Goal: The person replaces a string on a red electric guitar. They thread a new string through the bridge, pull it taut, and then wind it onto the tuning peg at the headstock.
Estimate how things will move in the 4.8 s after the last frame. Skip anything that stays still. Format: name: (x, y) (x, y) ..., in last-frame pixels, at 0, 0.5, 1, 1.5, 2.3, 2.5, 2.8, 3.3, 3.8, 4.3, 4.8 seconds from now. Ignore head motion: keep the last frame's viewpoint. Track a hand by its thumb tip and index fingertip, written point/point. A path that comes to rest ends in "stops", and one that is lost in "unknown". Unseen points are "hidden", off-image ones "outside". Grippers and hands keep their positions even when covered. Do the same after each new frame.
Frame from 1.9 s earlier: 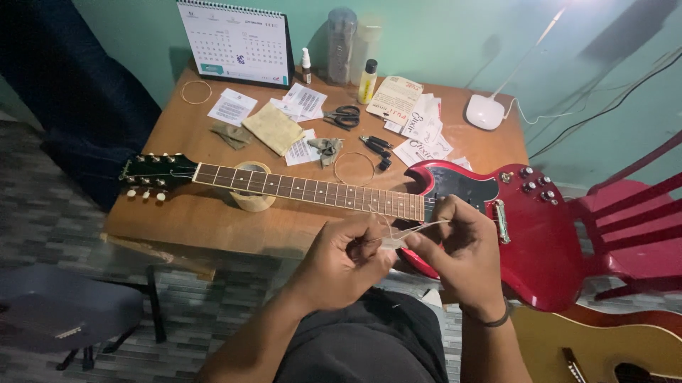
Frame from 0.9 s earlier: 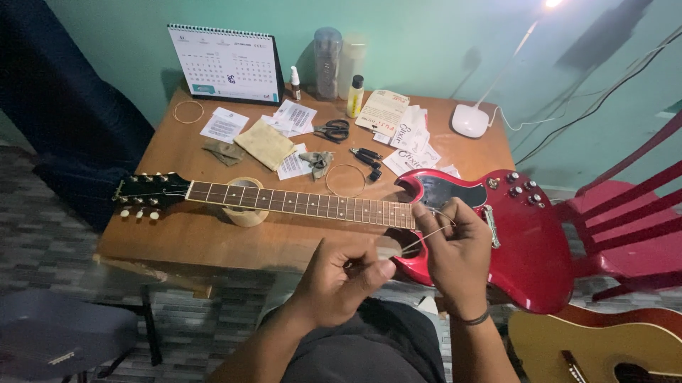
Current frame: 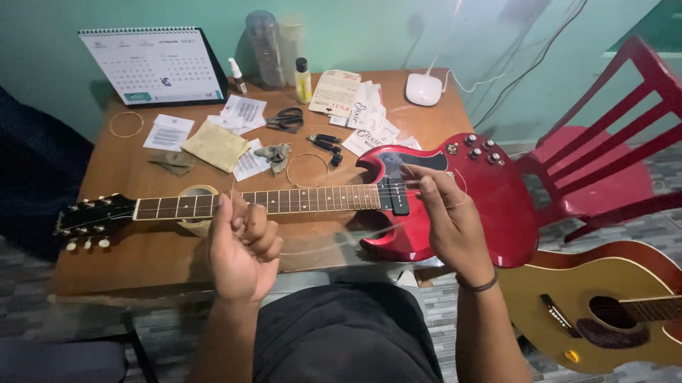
thin metal guitar string: (346, 243) (341, 296) (337, 336) (355, 314) (362, 280) (429, 200) (431, 191) (430, 188) (434, 187) (457, 197) (460, 197)
left hand: (223, 197)/(238, 225) (132, 263)/(152, 286) (266, 278)/(244, 278) (315, 275)/(285, 292) (417, 216)/(416, 213) (410, 222)/(415, 194) (400, 220)/(401, 214) (402, 223)/(400, 213) (401, 224)/(400, 214) (415, 216)/(409, 227) (443, 195)/(436, 195)
right hand: (426, 178)/(404, 163) (479, 208)/(451, 202) (443, 239)/(443, 260) (406, 239)/(405, 238) (418, 237)/(418, 237) (426, 215)/(428, 216) (437, 205)/(438, 209) (437, 203)/(438, 215) (442, 199)/(447, 208) (443, 192)/(472, 187) (451, 202)/(475, 192)

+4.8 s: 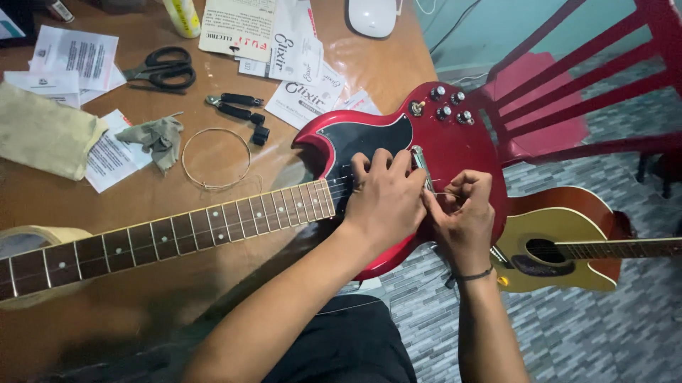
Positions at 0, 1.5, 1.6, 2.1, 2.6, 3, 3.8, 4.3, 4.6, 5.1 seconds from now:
thin metal guitar string: (439, 194) (464, 226) (447, 225) (400, 203) (503, 196) (510, 197) (525, 198) (498, 202) (481, 204) (458, 170)
left hand: (421, 195)/(411, 195) (438, 195)/(434, 197) (444, 196)/(437, 194) (419, 243)/(397, 250) (339, 322)/(318, 320) (353, 251)/(330, 255) (472, 208)/(444, 209) (452, 170)/(456, 172) (429, 152)/(440, 163) (439, 166)/(446, 165)
right hand: (426, 194)/(456, 183) (453, 179)/(448, 180) (456, 177)/(450, 180) (463, 167)/(460, 168) outside (429, 172)/(407, 156) outside unknown

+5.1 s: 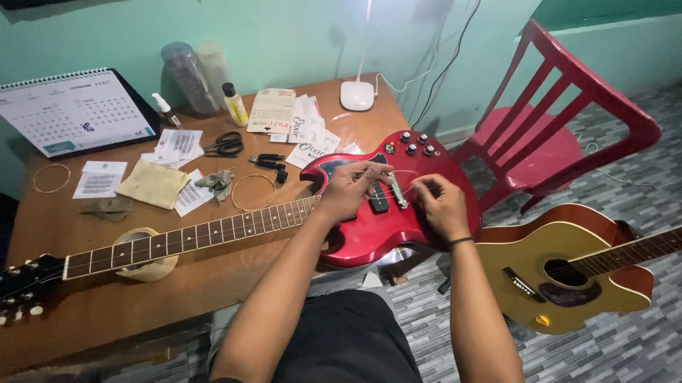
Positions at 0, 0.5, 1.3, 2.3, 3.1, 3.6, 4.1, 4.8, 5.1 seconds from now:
thin metal guitar string: (405, 172) (382, 158) (273, 153) (286, 169) (317, 171) (337, 166) (205, 198) (33, 286) (0, 301)
left hand: (380, 164)/(390, 167) (352, 155)/(360, 155) (279, 143)/(289, 148) (298, 156)/(308, 160) (330, 160)/(343, 153) (293, 160)/(309, 154) (162, 196)/(173, 196) outside outside
right hand: (414, 184)/(413, 181) (418, 154)/(416, 150) (397, 193)/(402, 193) (388, 200)/(403, 196) (404, 190)/(410, 191) (415, 179)/(416, 185) (305, 202)/(307, 201) (77, 267)/(88, 263) (3, 295)/(21, 289)

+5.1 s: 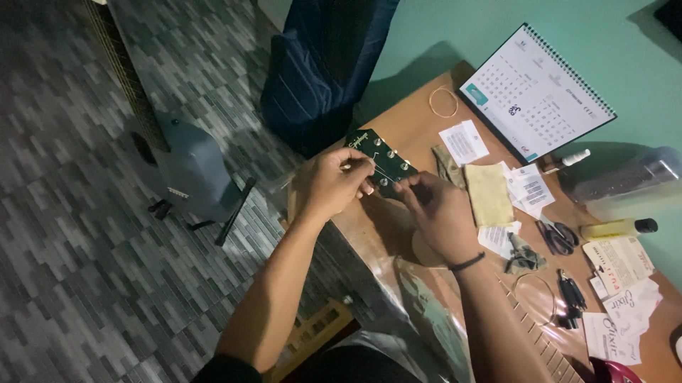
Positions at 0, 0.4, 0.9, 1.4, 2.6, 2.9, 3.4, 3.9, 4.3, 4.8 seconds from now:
thin metal guitar string: (384, 174) (384, 165) (374, 162) (374, 159) stops
left hand: (373, 162)/(372, 164) (372, 157)/(369, 162) (367, 163)/(366, 153) (369, 163)/(358, 158) (366, 175)/(364, 163) (362, 179)/(356, 166) (367, 176)/(360, 167) (368, 170)/(372, 160) stops
right hand: (400, 183)/(402, 186) (397, 167)/(392, 170) (384, 159)/(381, 156) (385, 154)/(380, 157) (395, 150)/(392, 147) (393, 150)/(391, 148) (394, 149)/(393, 147) (397, 150)/(394, 148) (397, 150)/(398, 149) (392, 150)/(391, 149)

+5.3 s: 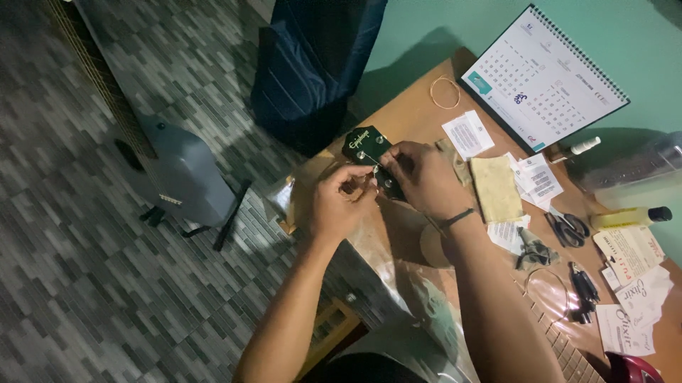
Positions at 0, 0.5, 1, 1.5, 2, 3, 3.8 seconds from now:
thin metal guitar string: (377, 167) (370, 159) (372, 160) (371, 160) (379, 172) (407, 190) (375, 173)
right hand: (386, 157)/(383, 159) (385, 164)/(383, 161) (390, 164)/(383, 157) (390, 172)/(386, 163) (386, 169)/(384, 163) (447, 236)/(455, 231) (386, 191)/(387, 181)

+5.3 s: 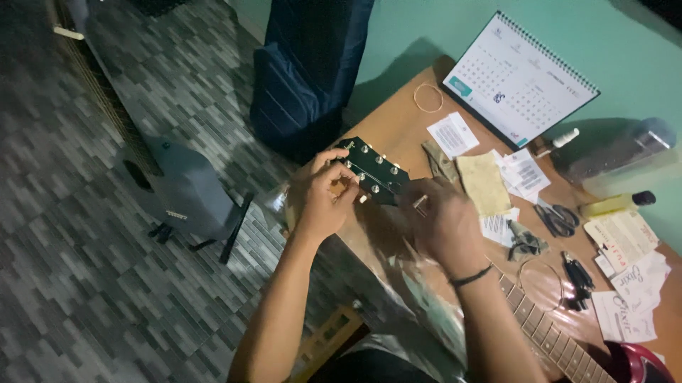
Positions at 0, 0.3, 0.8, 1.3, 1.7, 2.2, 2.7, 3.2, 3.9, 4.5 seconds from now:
right hand: (401, 205)/(403, 194) (407, 203)/(407, 191) (397, 190)/(406, 195) (401, 207)/(406, 192) (399, 197)/(403, 194) (392, 189)/(398, 184) (398, 190)/(402, 187) stops

